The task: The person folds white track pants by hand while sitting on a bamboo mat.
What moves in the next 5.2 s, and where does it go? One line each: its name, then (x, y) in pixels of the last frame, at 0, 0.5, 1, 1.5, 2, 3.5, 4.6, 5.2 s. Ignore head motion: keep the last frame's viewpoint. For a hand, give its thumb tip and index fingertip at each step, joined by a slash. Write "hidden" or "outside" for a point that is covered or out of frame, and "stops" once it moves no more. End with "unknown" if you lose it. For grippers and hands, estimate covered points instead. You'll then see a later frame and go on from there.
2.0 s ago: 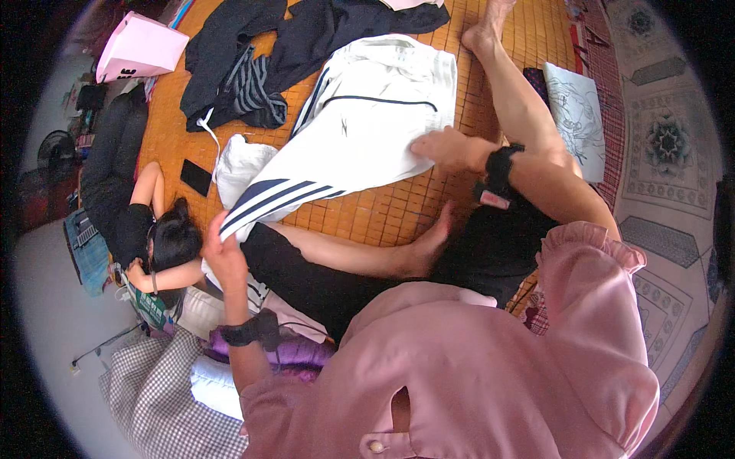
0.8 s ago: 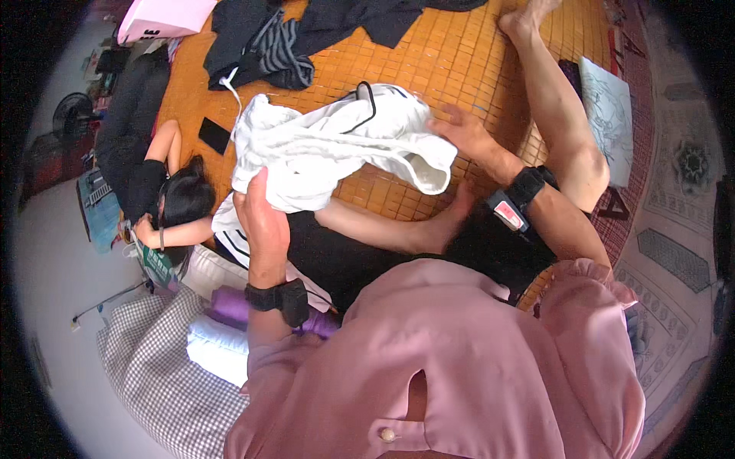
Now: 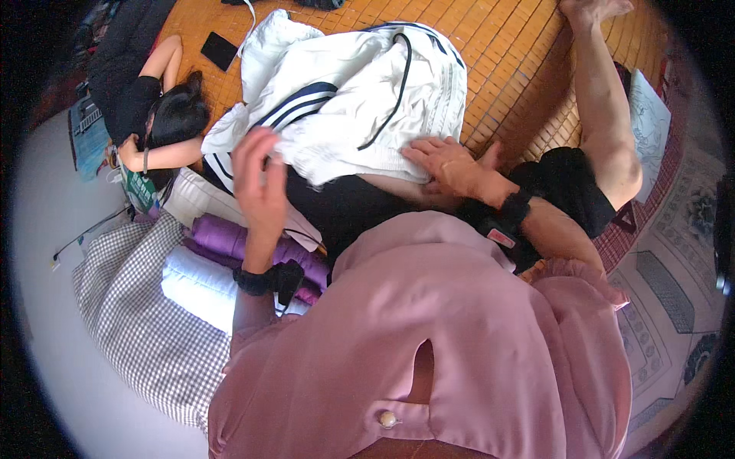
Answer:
white track pants with navy stripes: (362, 103) (367, 110) (387, 114) (365, 118) (356, 94) (351, 116) (347, 92) (351, 79)
black drawstring cord: (405, 71) (405, 71) (422, 102) (431, 71) (498, 18) (429, 125) (422, 165) (437, 149)
left hand: (281, 159)/(276, 138) (327, 191)/(337, 156) (371, 195)/(383, 183) (318, 151)/(328, 137) (291, 110)/(309, 101) (348, 175)/(362, 179) (400, 110)/(396, 120) (367, 95)/(381, 96)
right hand: (427, 179)/(405, 151) (451, 175)/(438, 154) (438, 157)/(437, 155) (454, 61)/(434, 55) (594, 8)/outside (439, 159)/(426, 140) (415, 136)/(419, 126) (428, 110)/(425, 102)

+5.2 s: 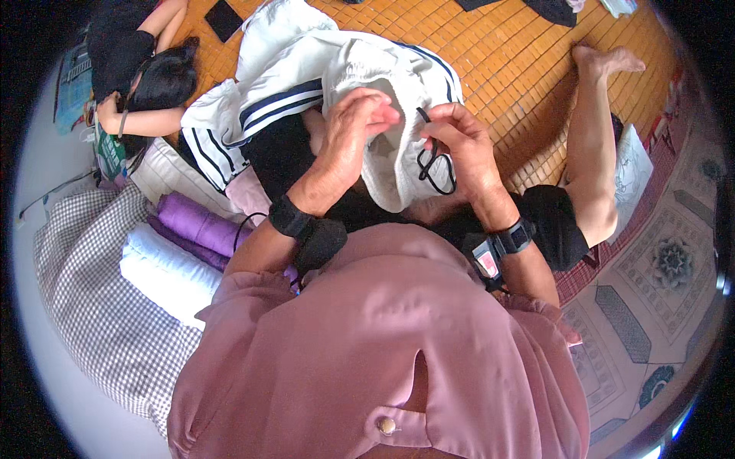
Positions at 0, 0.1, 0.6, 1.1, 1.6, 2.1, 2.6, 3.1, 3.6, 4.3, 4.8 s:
white track pants with navy stripes: (362, 78) (364, 77) (380, 90) (380, 92) (399, 99) (393, 93) (391, 86) (403, 85) (419, 90) (404, 91) (417, 89)
black drawstring cord: (434, 166) (434, 165) (442, 168) (441, 90) (434, 11) stops
left hand: (376, 99)/(389, 103) (382, 107)/(392, 106) (375, 101)/(352, 75) (377, 95)/(387, 97) (384, 81)/(399, 54) (366, 97)/(371, 93) (369, 120)/(386, 103) (394, 134)/(402, 122) (412, 126)/(418, 124) (406, 171)/(412, 120) (425, 170)/(443, 155)
right hand: (432, 127)/(430, 117) (434, 121)/(434, 109) (430, 103)/(430, 90) (465, 84)/(472, 58) (419, 148)/(427, 114) (472, 174)/(471, 168) (444, 73)/(442, 55) (403, 156)/(411, 114) (425, 166)/(425, 135) (413, 154)/(411, 139) (470, 120)/(456, 117)

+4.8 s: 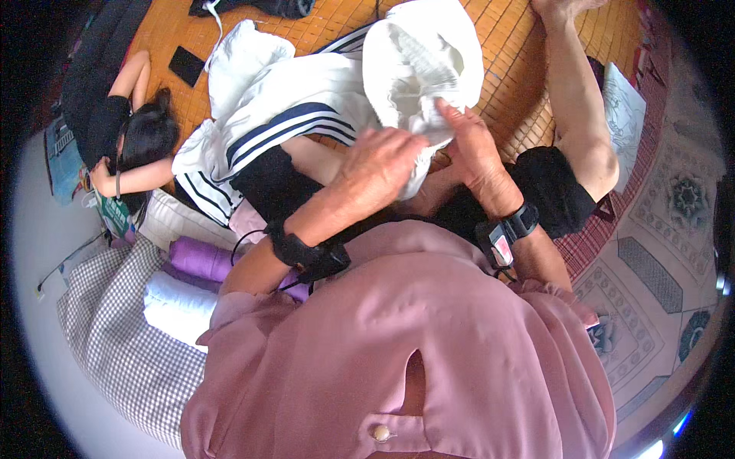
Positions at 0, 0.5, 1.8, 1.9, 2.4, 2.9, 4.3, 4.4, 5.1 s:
white track pants with navy stripes: (379, 86) (413, 85) (389, 72) (389, 74) (385, 77) (381, 76) (374, 84) (372, 85) (368, 78)
left hand: (407, 164)/(422, 144) (391, 100)/(391, 104) (400, 111)/(402, 109) (402, 113)/(408, 109) (401, 105)/(413, 103) (394, 102)/(404, 101) (386, 129)/(395, 122) (385, 127)/(395, 120) (398, 125)/(406, 115)
right hand: (440, 102)/(428, 102) (511, 75)/(493, 72) (428, 94)/(429, 68) (429, 96)/(430, 70) (420, 98)/(420, 80) (415, 108)/(413, 90) (412, 123)/(412, 120) (421, 112)/(422, 118) (424, 134)/(422, 123)

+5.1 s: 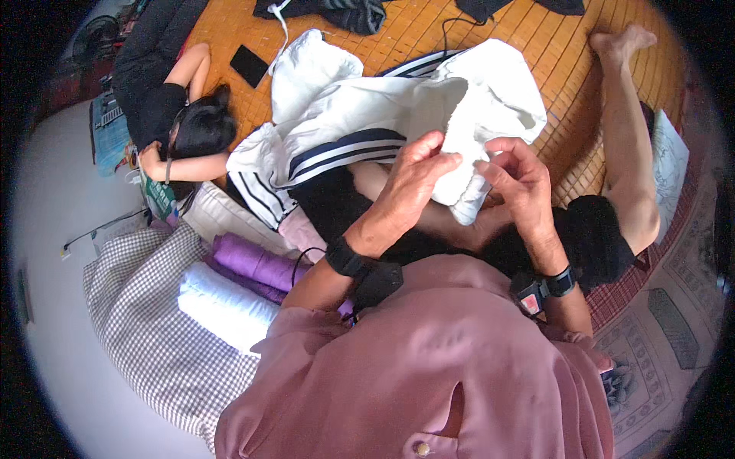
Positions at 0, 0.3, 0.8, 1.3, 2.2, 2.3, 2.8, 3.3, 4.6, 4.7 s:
white track pants with navy stripes: (431, 109) (428, 113) (422, 120) (425, 122) (439, 129) (438, 126) (434, 127) (438, 129) (433, 137) (435, 137)
left hand: (458, 160)/(465, 150) (458, 160)/(457, 157) (448, 162)/(454, 157) (453, 163)/(459, 161) (462, 172)/(466, 168) (464, 171)/(467, 170) (459, 173)/(463, 171) (461, 177)/(463, 172) (454, 192)/(451, 192) (452, 190)/(450, 193)
right hand: (481, 170)/(480, 159) (471, 156)/(468, 143) (458, 169)/(463, 157) (474, 171)/(477, 154) (474, 181)/(479, 173) (477, 180)/(480, 172) (475, 180)/(474, 170) (474, 182)/(477, 167) (467, 191)/(467, 180) (466, 189)/(466, 177)

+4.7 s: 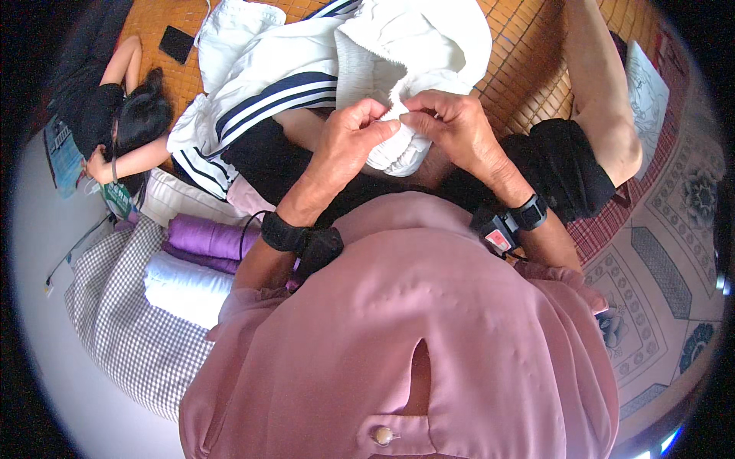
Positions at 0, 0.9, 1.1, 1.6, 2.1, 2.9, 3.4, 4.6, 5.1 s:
white track pants with navy stripes: (370, 69) (372, 70) (370, 67) (365, 66) (356, 65) (356, 57) (354, 62) (368, 67) (335, 64)
left hand: (395, 124)/(394, 128) (398, 123)/(398, 130) (396, 128)/(392, 127) (417, 127)/(424, 130) (410, 115)/(414, 115) (403, 127)/(400, 126) (396, 149)/(396, 149) (383, 80)/(405, 61) (352, 98)/(366, 87)
right hand: (410, 121)/(410, 108) (417, 123)/(418, 114) (415, 123)/(418, 114) (432, 124)/(433, 116) (428, 121)/(428, 121) (422, 122)/(424, 117) (405, 137)/(410, 129) (538, 337)/(514, 269) (372, 11)/(363, 5)

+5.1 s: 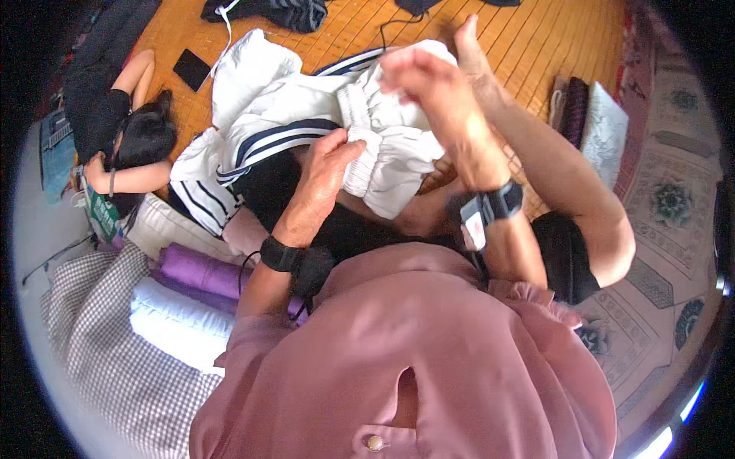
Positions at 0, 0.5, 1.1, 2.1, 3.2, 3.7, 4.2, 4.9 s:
white track pants with navy stripes: (350, 115) (396, 88) (392, 104) (382, 99) (385, 107) (381, 106) stops
left hand: (363, 146)/(373, 138) (395, 107)/(398, 99) (390, 150)/(390, 145) (385, 147)/(384, 141) (384, 142)/(392, 139) (384, 146)/(391, 144) (377, 148)/(383, 143) (381, 144)/(383, 142)
right hand: (393, 72)/(385, 66) (422, 121)/(425, 96) (405, 149)/(403, 143) (398, 152)/(396, 146) (407, 143)/(404, 141) (406, 138)/(403, 134) (404, 149)/(402, 143) (406, 153)/(404, 149)

